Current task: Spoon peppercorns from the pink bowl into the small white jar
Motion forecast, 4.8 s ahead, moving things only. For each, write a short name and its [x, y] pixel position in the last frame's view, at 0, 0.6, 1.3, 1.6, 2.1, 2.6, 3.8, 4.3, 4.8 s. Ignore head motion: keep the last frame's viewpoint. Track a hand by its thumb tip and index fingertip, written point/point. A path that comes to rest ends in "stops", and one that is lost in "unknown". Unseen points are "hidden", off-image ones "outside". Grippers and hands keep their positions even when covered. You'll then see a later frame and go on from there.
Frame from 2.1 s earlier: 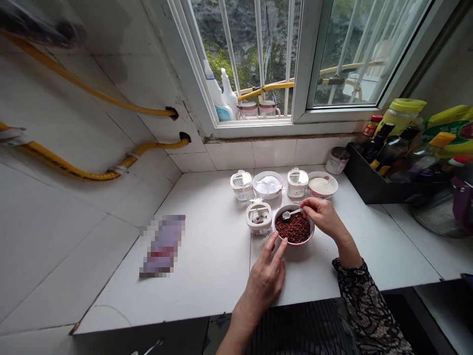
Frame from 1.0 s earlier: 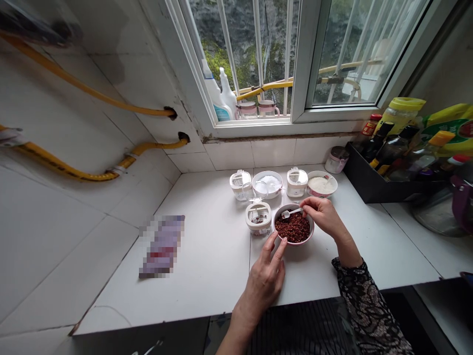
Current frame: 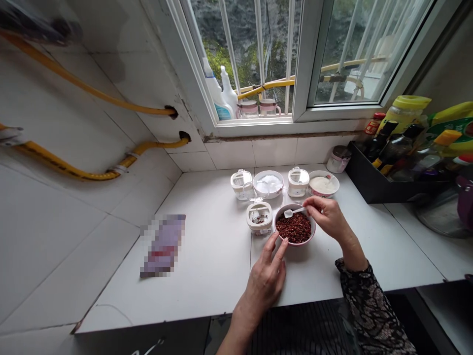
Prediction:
small white plastic spoon: [294, 212] [289, 216] [287, 210] [270, 214] [289, 218] [291, 214] [287, 220] stops
right hand: [305, 206]/[300, 210] [301, 210]/[298, 213] [300, 203]/[297, 206] [283, 214]/[275, 218] [302, 212]/[297, 218] [304, 208]/[300, 211] [300, 212]/[296, 219] stops

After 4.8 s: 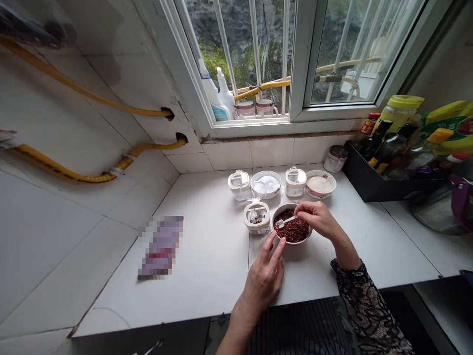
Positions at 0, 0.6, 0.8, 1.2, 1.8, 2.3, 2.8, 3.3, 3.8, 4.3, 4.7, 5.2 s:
small white plastic spoon: [286, 221] [287, 218] [288, 216] [269, 210] [288, 215] [289, 212] [279, 207] [283, 206] [288, 214] [286, 212] [266, 216] [286, 218]
right hand: [299, 214]/[295, 218] [299, 211]/[296, 215] [300, 209]/[298, 212] [284, 209]/[277, 214] [301, 210]/[295, 215] [300, 207]/[296, 211] [292, 204]/[289, 207] [298, 205]/[292, 209] [299, 209]/[295, 213] [297, 206]/[295, 208] [281, 216]/[271, 219] [299, 211]/[294, 217]

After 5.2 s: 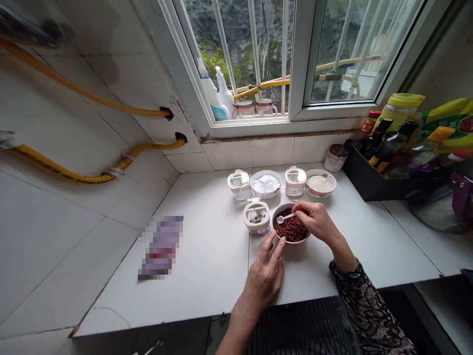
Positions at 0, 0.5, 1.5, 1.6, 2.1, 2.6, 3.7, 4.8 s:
small white plastic spoon: [286, 217] [287, 215] [287, 220] [288, 220] [289, 219] [269, 210] [286, 221] [289, 216]
right hand: [299, 210]/[294, 216] [299, 210]/[295, 213] [299, 214]/[295, 219] [299, 215]/[296, 219] [300, 213]/[298, 216] [286, 208]/[280, 211] [299, 214]/[295, 220] [300, 211]/[297, 215]

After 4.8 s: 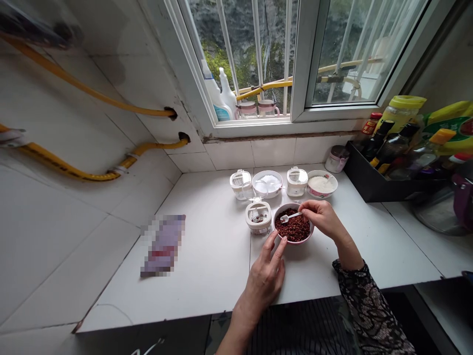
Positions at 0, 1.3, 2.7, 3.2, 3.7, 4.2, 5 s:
small white plastic spoon: [290, 216] [288, 216] [289, 215] [276, 206] [294, 211] [291, 218] [268, 214]
right hand: [302, 211]/[298, 215] [300, 211]/[293, 217] [300, 210]/[297, 213] [290, 205]/[286, 208] [306, 204]/[300, 209] [303, 209]/[298, 214] [283, 212]/[275, 216]

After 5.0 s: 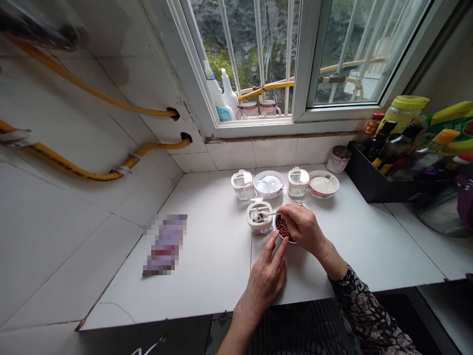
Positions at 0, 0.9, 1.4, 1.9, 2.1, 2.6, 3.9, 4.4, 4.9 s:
small white plastic spoon: [270, 214] [291, 214] [286, 208] [284, 207] [294, 211] [289, 218] [290, 218] [290, 211] [278, 207]
right hand: [284, 213]/[276, 216] [303, 207]/[298, 212] [298, 203]/[294, 205] [298, 206]/[290, 209] [307, 204]/[302, 208] [300, 211]/[294, 217] [300, 212]/[295, 214] [302, 205]/[297, 206] [294, 207]/[285, 209]

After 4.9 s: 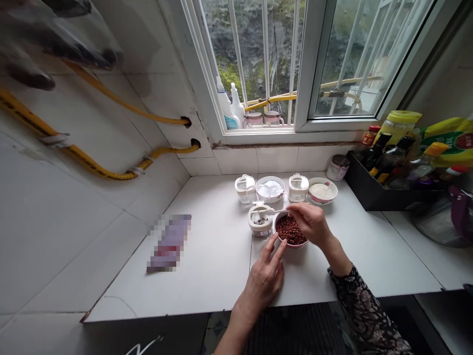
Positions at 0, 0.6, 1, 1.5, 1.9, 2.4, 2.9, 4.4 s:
small white plastic spoon: [278, 211] [293, 221] [292, 221] [290, 214] [272, 213] [286, 217] [289, 214] [289, 209]
right hand: [293, 211]/[284, 213] [303, 212]/[297, 217] [302, 213]/[297, 217] [302, 206]/[298, 209] [287, 213]/[278, 216] [296, 211]/[291, 215] [300, 209]/[294, 213] [299, 209]/[292, 211]

